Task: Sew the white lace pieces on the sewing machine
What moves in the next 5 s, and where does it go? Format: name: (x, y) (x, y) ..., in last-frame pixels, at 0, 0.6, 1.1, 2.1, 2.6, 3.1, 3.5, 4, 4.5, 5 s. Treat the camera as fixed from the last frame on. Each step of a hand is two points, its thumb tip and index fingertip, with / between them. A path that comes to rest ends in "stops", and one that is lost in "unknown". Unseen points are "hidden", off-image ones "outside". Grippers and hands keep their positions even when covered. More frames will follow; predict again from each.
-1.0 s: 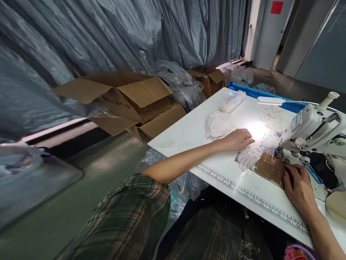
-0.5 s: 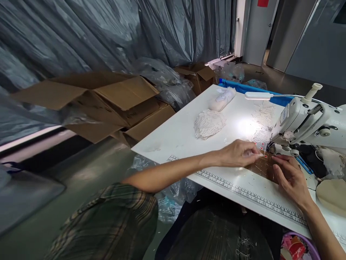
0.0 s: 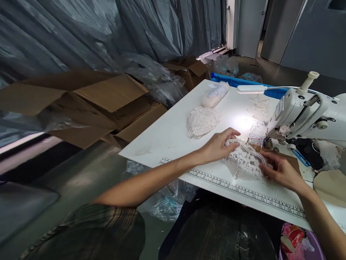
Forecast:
white lace piece: (244, 159) (242, 158) (243, 160) (244, 151) (252, 151) stops
left hand: (239, 144)/(240, 136) (261, 130)/(263, 130) (252, 157)/(255, 157) (260, 144)/(258, 143) (252, 157)/(250, 160) (256, 146)/(256, 149) (255, 158)/(254, 159) stops
right hand: (258, 164)/(255, 156) (264, 157)/(265, 158) (269, 156)/(265, 156) (254, 151)/(258, 153) (266, 153)/(259, 146) (269, 161)/(259, 157) (269, 163)/(257, 162) (267, 157)/(260, 149) (274, 154)/(264, 148) (273, 154)/(265, 148)

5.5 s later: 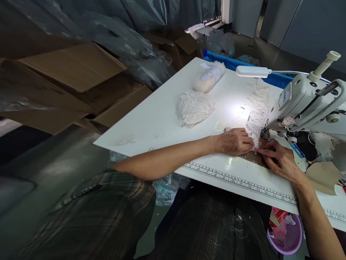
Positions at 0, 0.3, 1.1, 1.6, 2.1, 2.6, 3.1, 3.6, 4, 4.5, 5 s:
white lace piece: (246, 144) (247, 140) (247, 141) (249, 136) (249, 135) (249, 132) (250, 131) stops
blue thread snips: (297, 150) (297, 150) (297, 150) (297, 150) (297, 150) (297, 150) (297, 150) (297, 150) (297, 150) (297, 150) (286, 146)
left hand: (252, 149)/(249, 150) (254, 146)/(252, 142) (254, 147)/(254, 141) (255, 140)/(257, 139) (255, 140)/(260, 138) (257, 139)/(257, 139) (256, 139)/(257, 140) (258, 136)/(258, 135) (254, 139)/(254, 140) stops
right hand: (265, 154)/(254, 150) (264, 155)/(253, 149) (262, 156)/(252, 150) (263, 153)/(254, 146) (263, 152)/(254, 146) (264, 151)/(255, 145) (263, 151)/(255, 145) (266, 147)/(260, 139) (274, 145)/(270, 139) (272, 146)/(269, 141) (283, 142)/(282, 140)

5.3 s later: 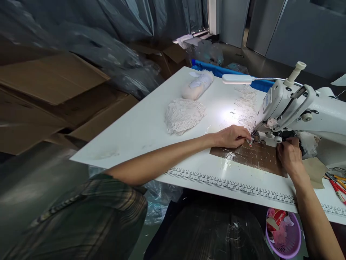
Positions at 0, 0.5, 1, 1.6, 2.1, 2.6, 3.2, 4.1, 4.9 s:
blue thread snips: (271, 145) (262, 143) (251, 138) (249, 136) (268, 144) (287, 152) stops
left hand: (245, 139)/(251, 143) (250, 139)/(252, 129) (248, 137)/(252, 127) (247, 136)/(252, 126) (247, 133)/(246, 133) (245, 143)/(246, 144) (248, 141)/(247, 144) (246, 145)/(246, 147) (245, 148)/(247, 142)
right hand: (279, 143)/(278, 147) (263, 145)/(263, 152) (251, 138)/(257, 141) (250, 134)/(255, 139) (276, 149)/(277, 149) (261, 146)/(257, 145) (258, 149)/(249, 144) (254, 151)/(248, 144) (254, 149)/(250, 142)

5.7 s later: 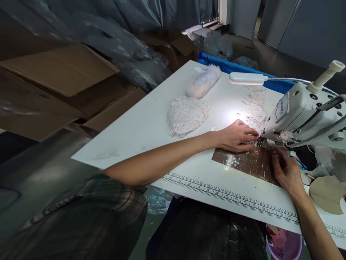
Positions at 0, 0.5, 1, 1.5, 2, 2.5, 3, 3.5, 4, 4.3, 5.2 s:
white lace piece: (251, 126) (254, 116) (253, 124) (253, 124) (253, 124) (253, 124) (253, 124) (253, 124) (253, 124) (253, 124) hidden
white lace piece: hidden hidden (183, 118) (197, 127) (232, 154) (245, 177) (244, 154) stops
left hand: (252, 146)/(257, 142) (263, 121)/(263, 122) (210, 114)/(210, 110) (216, 130)/(213, 130) (231, 139)/(229, 139) (259, 173)/(261, 168) (243, 134)/(245, 134) (252, 157)/(255, 149) (251, 157)/(251, 158) stops
right hand: (273, 155)/(271, 151) (269, 159)/(268, 150) (266, 162)/(265, 152) (266, 161)/(265, 152) (269, 160)/(265, 152) (252, 183)/(246, 173) (257, 155)/(260, 155) (260, 157)/(259, 156) (263, 159)/(258, 158) (265, 156)/(258, 150) (268, 159)/(257, 152)

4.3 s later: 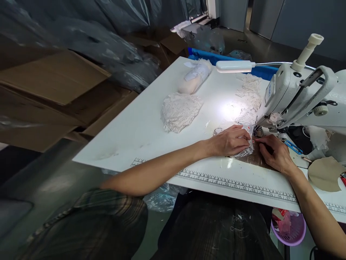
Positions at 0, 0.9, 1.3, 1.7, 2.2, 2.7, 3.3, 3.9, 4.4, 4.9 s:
white lace piece: (241, 144) (240, 145) (240, 144) (240, 143) (243, 134) (243, 132) (244, 130) (244, 131) (243, 129) (245, 126)
right hand: (260, 144)/(253, 140) (263, 148)/(252, 142) (257, 153)/(247, 149) (258, 153)/(248, 149) (257, 153)/(248, 146) (256, 152)/(247, 144) (256, 152)/(247, 143) (256, 151)/(248, 143) (257, 149)/(249, 140) (263, 143)/(257, 136)

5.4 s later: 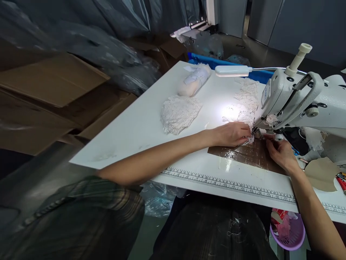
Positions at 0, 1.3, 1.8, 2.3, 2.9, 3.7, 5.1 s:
white lace piece: (241, 124) (241, 125) (240, 124) (240, 124) (240, 123) (241, 121) (247, 106)
left hand: (248, 139)/(251, 139) (248, 140)/(247, 140) (248, 140)/(247, 142) (248, 140)/(247, 143) (247, 142)/(245, 144) (246, 143)/(247, 137) (258, 104)/(258, 100)
right hand: (267, 140)/(262, 140) (261, 144)/(253, 138) (260, 146)/(251, 138) (262, 145)/(253, 137) (257, 148)/(249, 141) (264, 141)/(258, 141) (262, 147)/(260, 138)

